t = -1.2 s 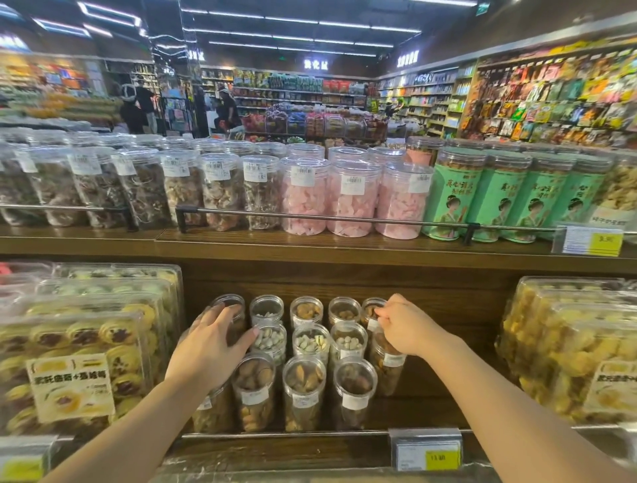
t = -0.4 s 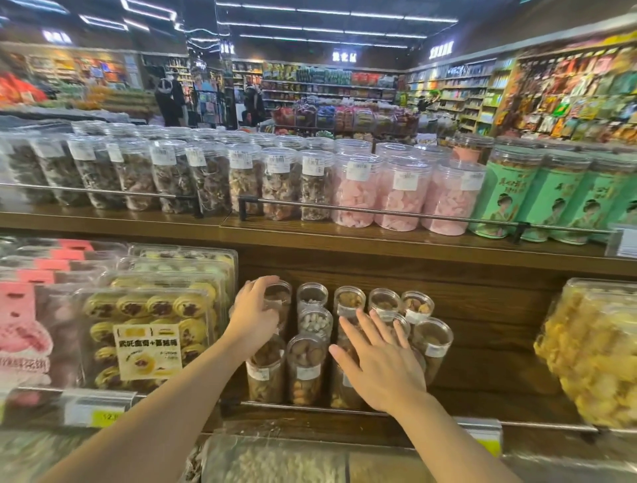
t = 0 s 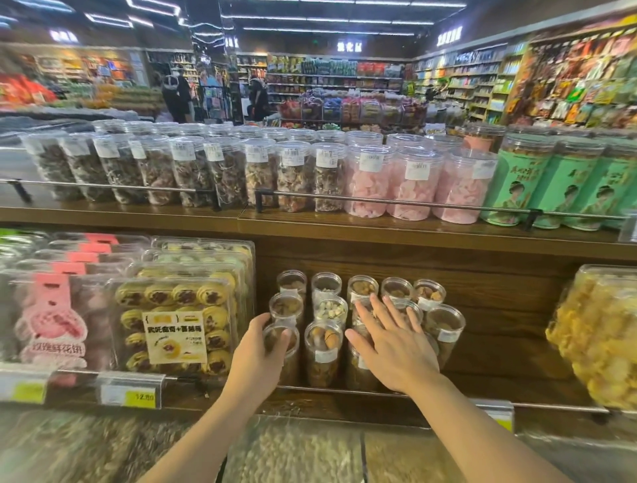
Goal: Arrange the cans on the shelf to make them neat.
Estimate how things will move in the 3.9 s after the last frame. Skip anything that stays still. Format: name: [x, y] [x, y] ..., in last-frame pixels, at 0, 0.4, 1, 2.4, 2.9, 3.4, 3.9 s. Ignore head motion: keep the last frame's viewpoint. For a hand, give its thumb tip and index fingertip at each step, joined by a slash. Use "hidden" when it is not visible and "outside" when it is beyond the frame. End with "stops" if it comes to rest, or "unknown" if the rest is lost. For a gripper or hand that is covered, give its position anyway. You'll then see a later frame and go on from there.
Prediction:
clear can of brown nuts with white label: [441, 335] [441, 335] [441, 335] [427, 331] [428, 327] stops
left hand: [287, 329]/[268, 312] [295, 314]/[272, 295] [319, 320]/[307, 291] [275, 353]/[292, 328] [301, 330]/[316, 308] [314, 315]/[307, 294] [310, 315]/[303, 289]
right hand: [350, 329]/[357, 297] [351, 328]/[358, 296] [348, 323]/[356, 293] [424, 284]/[437, 280] [385, 308]/[402, 277] [368, 320]/[376, 289] [366, 320]/[372, 297]

